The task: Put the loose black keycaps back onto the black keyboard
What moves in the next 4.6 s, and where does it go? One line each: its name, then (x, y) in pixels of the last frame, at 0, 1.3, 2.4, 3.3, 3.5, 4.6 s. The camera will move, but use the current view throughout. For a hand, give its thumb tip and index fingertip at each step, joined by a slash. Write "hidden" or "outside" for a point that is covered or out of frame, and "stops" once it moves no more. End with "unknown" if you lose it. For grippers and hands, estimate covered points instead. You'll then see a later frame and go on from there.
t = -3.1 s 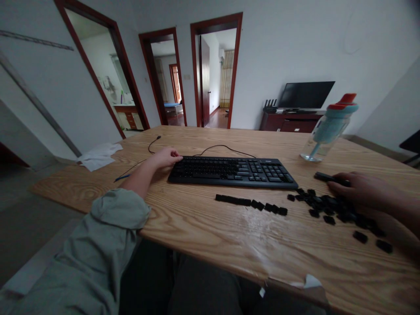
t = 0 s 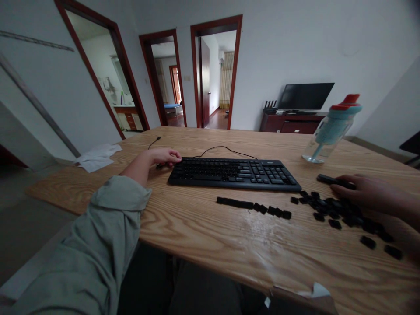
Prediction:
small black keycap: (294, 200) (294, 200) (294, 200) (288, 196) (285, 196) (283, 199)
left hand: (182, 164)/(180, 164) (183, 164)/(179, 163) (182, 161)/(184, 152) (254, 175)/(257, 171) (253, 175)/(257, 171) (247, 178)/(248, 176)

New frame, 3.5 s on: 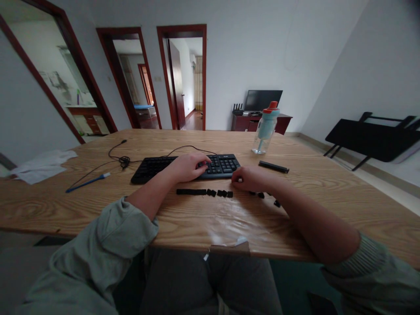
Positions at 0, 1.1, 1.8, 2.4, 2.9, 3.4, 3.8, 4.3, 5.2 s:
small black keycap: (234, 183) (232, 185) (231, 186) (230, 187) (229, 183) (220, 172) (217, 166) (216, 163) (215, 159)
left hand: (206, 168)/(211, 165) (202, 171)/(205, 170) (202, 171)/(204, 170) (201, 170)/(203, 170) (194, 164)/(197, 163) (202, 163)/(204, 161) (215, 171)/(217, 167) (215, 168)/(212, 163) (215, 161)/(213, 162)
right hand: (235, 185)/(233, 186) (234, 183)/(229, 184) (234, 187)/(231, 187) (237, 180)/(231, 180) (230, 186)/(225, 185) (221, 175)/(220, 173) (220, 170)/(216, 170) (217, 169)/(217, 164) (218, 165)/(214, 161)

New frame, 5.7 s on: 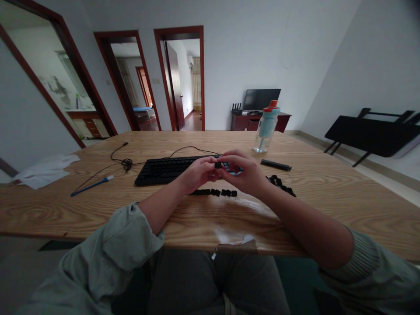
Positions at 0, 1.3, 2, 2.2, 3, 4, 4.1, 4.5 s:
small black keycap: (218, 164) (229, 151) (239, 170) (239, 170) hidden hidden hidden hidden
small black keycap: hidden (246, 182) (246, 182) (246, 182) (246, 182) (241, 180) (238, 181) (235, 184)
left hand: (217, 167)/(218, 167) (201, 151)/(207, 152) (186, 151)/(188, 154) (188, 151)/(188, 155) (185, 151)/(186, 154) (190, 159)/(188, 161) stops
right hand: (220, 171)/(216, 163) (231, 157)/(230, 153) (241, 170)/(237, 171) (241, 170)/(237, 171) (249, 165)/(241, 163) (246, 182)/(240, 182) (244, 183)/(239, 183) (242, 181)/(238, 184)

